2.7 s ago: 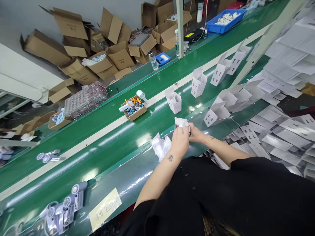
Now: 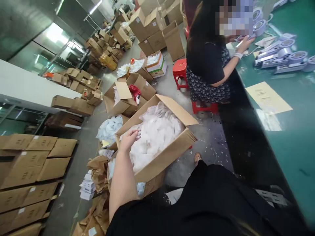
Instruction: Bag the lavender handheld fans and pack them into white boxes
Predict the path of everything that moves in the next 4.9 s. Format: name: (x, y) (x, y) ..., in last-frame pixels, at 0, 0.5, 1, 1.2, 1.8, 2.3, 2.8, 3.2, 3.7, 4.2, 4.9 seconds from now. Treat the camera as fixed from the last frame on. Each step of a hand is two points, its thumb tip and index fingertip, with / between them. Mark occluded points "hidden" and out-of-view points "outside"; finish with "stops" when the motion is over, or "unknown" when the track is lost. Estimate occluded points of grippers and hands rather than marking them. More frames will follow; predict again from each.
bunch of white foam bags: (155, 131) (153, 126) (149, 130) (141, 134) (271, 144) outside outside outside outside outside outside
left hand: (143, 132)/(142, 131) (149, 127)/(146, 123) (139, 134)/(143, 129) (128, 138)/(130, 134) (257, 140)/(256, 129) outside outside outside outside outside outside

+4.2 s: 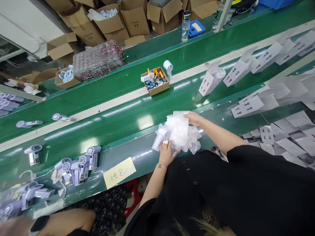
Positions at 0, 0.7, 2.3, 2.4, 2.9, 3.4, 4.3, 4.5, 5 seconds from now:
lavender handheld fan: hidden hidden hidden (142, 149) (164, 173) (192, 158) (242, 158) (254, 150) (232, 124)
white foam bag: hidden (178, 147) (139, 193) (137, 194) (156, 170) (175, 144) (240, 153) (252, 146) (230, 123)
left hand: (178, 151)/(173, 142) (180, 147)/(179, 146) (130, 205)/(133, 200) (129, 202)/(131, 198) (146, 168)/(148, 164) (180, 160)/(184, 158) (239, 152)/(232, 153) (248, 140)/(245, 142) (231, 119)/(230, 119)
right hand: (182, 115)/(183, 115) (189, 149)/(182, 140) unknown

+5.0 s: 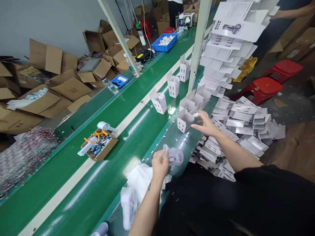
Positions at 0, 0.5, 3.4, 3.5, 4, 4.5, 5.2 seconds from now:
white product box: (185, 121) hidden hidden (151, 110) stops
lavender handheld fan: (173, 156) (161, 141) hidden hidden hidden hidden hidden
lavender handheld fan: (101, 230) (101, 230) (122, 205) (135, 184) (177, 155) (171, 168) (175, 190)
white foam bag: (171, 156) (158, 141) hidden hidden hidden hidden hidden
white foam bag: hidden hidden hidden hidden hidden (143, 195) (153, 186)
left hand: (169, 153)/(170, 152) (146, 139)/(143, 139) (124, 209)/(127, 205) (138, 190)/(141, 185) (148, 192)/(143, 193) (145, 206)/(149, 200) (153, 188)/(154, 183)

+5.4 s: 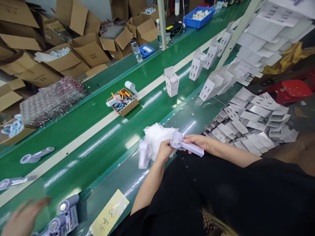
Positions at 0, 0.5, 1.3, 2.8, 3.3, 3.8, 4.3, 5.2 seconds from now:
white product box: (210, 88) (210, 88) (210, 88) (196, 107) (194, 107) (193, 102) (192, 95) (161, 83)
lavender handheld fan: (187, 145) (199, 144) (221, 130) (179, 115) (179, 110) (185, 113) hidden hidden
white foam bag: (171, 138) (180, 128) (222, 130) (177, 115) (177, 110) hidden hidden hidden
left hand: (174, 139)/(173, 141) (184, 140)/(184, 140) (217, 123)/(212, 127) (168, 108)/(166, 111) (170, 105)/(168, 108) (189, 111)/(182, 112) (197, 118)/(191, 109) (170, 157)/(168, 153)
right hand: (184, 143)/(181, 142) (195, 141)/(193, 137) (227, 130)/(231, 133) (198, 120)/(191, 112) (188, 125)/(185, 110) unknown

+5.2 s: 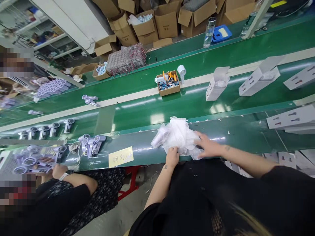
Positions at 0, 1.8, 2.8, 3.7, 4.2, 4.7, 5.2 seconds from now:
bunch of white foam bags: (181, 136) (177, 129) stops
small stack of white foam bags: hidden hidden (181, 139) (169, 145) (172, 137) (188, 141) (218, 141)
left hand: (178, 153)/(178, 149) (170, 147)/(171, 146) (163, 144)/(163, 144) (170, 160)/(168, 161) (152, 153)/(154, 152) (170, 136)/(176, 133) (186, 146)/(184, 143)

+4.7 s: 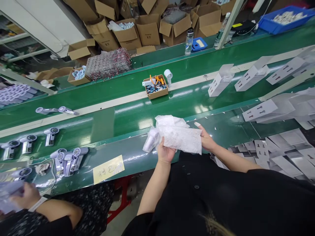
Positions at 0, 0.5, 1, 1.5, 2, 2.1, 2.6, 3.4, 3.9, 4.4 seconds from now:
bunch of white foam bags: (170, 125) (170, 125) (170, 125) (170, 125) (170, 125) (170, 125) (170, 125) (170, 125) (177, 125) (175, 125)
small stack of white foam bags: (181, 140) (207, 137) (203, 133) (187, 140) (197, 139) (196, 140) (203, 137) (207, 131) (224, 135) (211, 161)
left hand: (163, 137)/(169, 134) (180, 146)/(177, 143) (177, 151)/(176, 147) (192, 151)/(193, 148) (169, 150)/(170, 151) (174, 147)/(175, 148) (183, 145)/(181, 139) (195, 130)/(197, 128) (180, 122)/(180, 121) (180, 120)/(180, 118)
right hand: (194, 135)/(193, 124) (213, 134)/(216, 134) (207, 132)/(211, 127) (193, 144)/(192, 140) (202, 142)/(203, 139) (200, 143)/(201, 140) (212, 138)/(214, 135) (215, 131)/(216, 130) (237, 125)/(240, 125) (202, 143)/(200, 141)

